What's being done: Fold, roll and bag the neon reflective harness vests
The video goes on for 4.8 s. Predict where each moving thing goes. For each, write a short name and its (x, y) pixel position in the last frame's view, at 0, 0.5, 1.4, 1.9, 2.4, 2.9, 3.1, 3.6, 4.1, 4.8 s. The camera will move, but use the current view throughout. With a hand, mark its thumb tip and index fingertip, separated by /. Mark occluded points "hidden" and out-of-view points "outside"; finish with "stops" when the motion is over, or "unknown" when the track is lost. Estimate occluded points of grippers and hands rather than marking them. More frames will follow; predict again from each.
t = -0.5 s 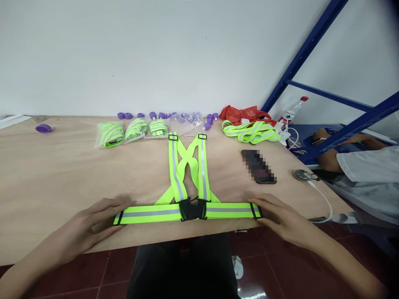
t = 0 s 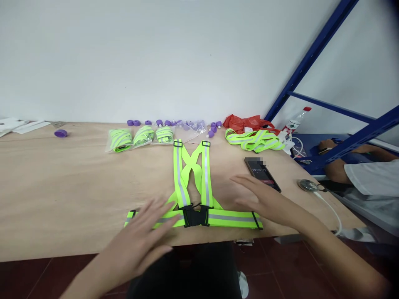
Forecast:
neon reflective harness vest: (195, 199) (193, 197) (192, 196) (197, 199) (196, 200) (196, 198) (195, 197) (199, 190) stops
left hand: (167, 243)/(182, 218) (202, 250)/(214, 217) (204, 251)/(219, 217) (135, 221)/(131, 213) (143, 218)/(127, 231) (146, 214)/(125, 236) (146, 210)/(125, 230) (213, 215)/(206, 221) (214, 220)/(216, 212) (215, 228)/(217, 221)
right hand: (234, 200)/(226, 179) (177, 164)/(178, 153) (181, 154)/(181, 147) (269, 204)/(273, 211) (252, 217)/(268, 228) (187, 239)/(183, 218) (176, 247)/(174, 219) (170, 251)/(172, 234) (239, 237)/(230, 231) (256, 232)/(251, 213)

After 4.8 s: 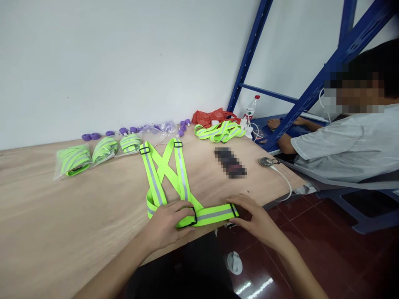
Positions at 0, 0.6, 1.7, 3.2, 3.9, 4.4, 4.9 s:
neon reflective harness vest: (171, 191) (172, 191) (164, 186) (163, 190) (165, 187) stops
left hand: (193, 225)/(195, 218) (192, 222)/(193, 218) (194, 241)/(191, 220) (155, 236)/(162, 236) (160, 229)/(158, 231) (161, 227)/(165, 215) (163, 228)/(164, 222)
right hand: (229, 217)/(224, 200) (232, 201)/(229, 188) (149, 244)/(144, 221) (164, 230)/(131, 219) (160, 221)/(144, 216) (174, 221)/(168, 218) (180, 222)/(171, 218)

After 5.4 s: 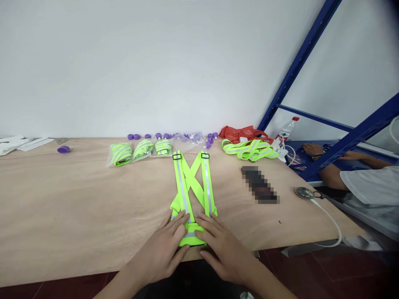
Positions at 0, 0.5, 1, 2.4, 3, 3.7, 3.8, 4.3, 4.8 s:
neon reflective harness vest: (194, 203) (195, 214) (196, 214) (197, 203) (196, 204) (196, 205) (195, 207) (200, 219) (203, 217)
left hand: (185, 247)/(192, 232) (188, 269)/(194, 252) (184, 257)/(194, 247) (191, 213)/(191, 215) (199, 231)/(196, 222) (196, 248)/(195, 222) (195, 248)/(197, 223) (195, 264)/(201, 232) (197, 257)/(198, 243)
right hand: (205, 252)/(192, 238) (219, 259)/(201, 246) (217, 256)/(202, 244) (211, 215)/(205, 209) (210, 217)/(204, 218) (213, 225)/(204, 217) (213, 228)/(203, 218) (221, 251)/(208, 232) (221, 247)/(211, 240)

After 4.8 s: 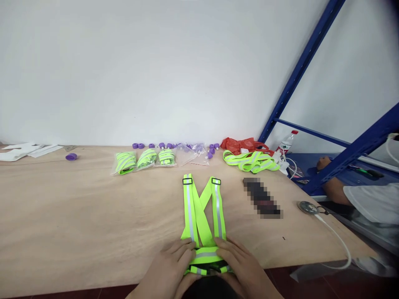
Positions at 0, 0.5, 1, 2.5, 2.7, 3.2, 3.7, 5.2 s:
neon reflective harness vest: (204, 230) (205, 219) (204, 216) (205, 218) (204, 219) (205, 231) stops
left hand: (198, 274)/(200, 259) (198, 232)/(199, 239) (197, 218)/(200, 218) (195, 242)/(201, 228) (196, 244)/(201, 230) (197, 228)/(196, 236) (200, 233)/(200, 232) (196, 214)/(199, 210)
right hand: (223, 264)/(213, 255) (217, 240)/(209, 226) (214, 222)/(206, 215) (217, 244)/(210, 229) (217, 243)/(211, 228) (219, 236)/(212, 231) (217, 228)/(213, 233) (216, 217)/(213, 212)

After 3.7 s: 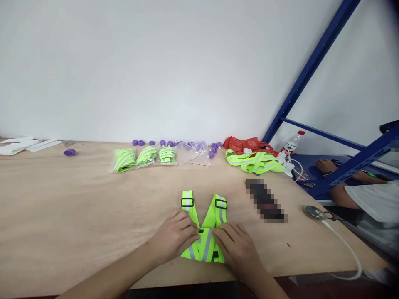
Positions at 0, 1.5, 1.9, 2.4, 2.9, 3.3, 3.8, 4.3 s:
left hand: (200, 237)/(199, 236) (195, 216)/(199, 212) (197, 222)/(202, 218) (197, 256)/(200, 223) (194, 250)/(199, 230) (197, 245)/(193, 237) (192, 218)/(197, 207) (195, 246)/(198, 219)
right hand: (218, 233)/(214, 238) (217, 220)/(214, 214) (218, 225)/(215, 216) (218, 251)/(216, 228) (219, 252)/(217, 233) (226, 248)/(221, 235) (222, 224)/(221, 211) (223, 215)/(217, 209)

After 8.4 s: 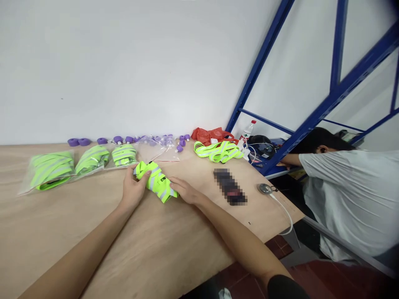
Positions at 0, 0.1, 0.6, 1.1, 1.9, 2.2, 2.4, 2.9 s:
neon reflective harness vest: (156, 181) (157, 181) (160, 182) (162, 183) (163, 183) (163, 184) (165, 183) (167, 181)
right hand: (169, 183)/(163, 186) (166, 190)/(162, 185) (164, 186)/(168, 182) (163, 185)/(164, 169) (170, 174)/(168, 170) (163, 177)/(162, 176) (164, 176)/(163, 176) (166, 175)/(167, 173)

